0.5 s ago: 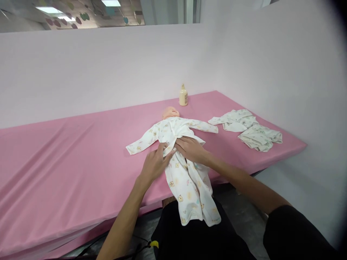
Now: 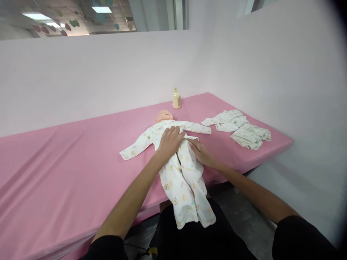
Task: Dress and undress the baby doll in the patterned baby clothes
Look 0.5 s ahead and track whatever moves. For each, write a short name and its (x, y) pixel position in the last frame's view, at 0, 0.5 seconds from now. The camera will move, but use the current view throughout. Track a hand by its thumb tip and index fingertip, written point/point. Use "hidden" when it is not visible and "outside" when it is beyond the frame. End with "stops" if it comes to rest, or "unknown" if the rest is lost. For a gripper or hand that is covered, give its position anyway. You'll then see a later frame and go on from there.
left hand: (180, 137)/(181, 137) (187, 135)/(189, 136)
right hand: (191, 143)/(185, 142) (191, 147)/(192, 149)

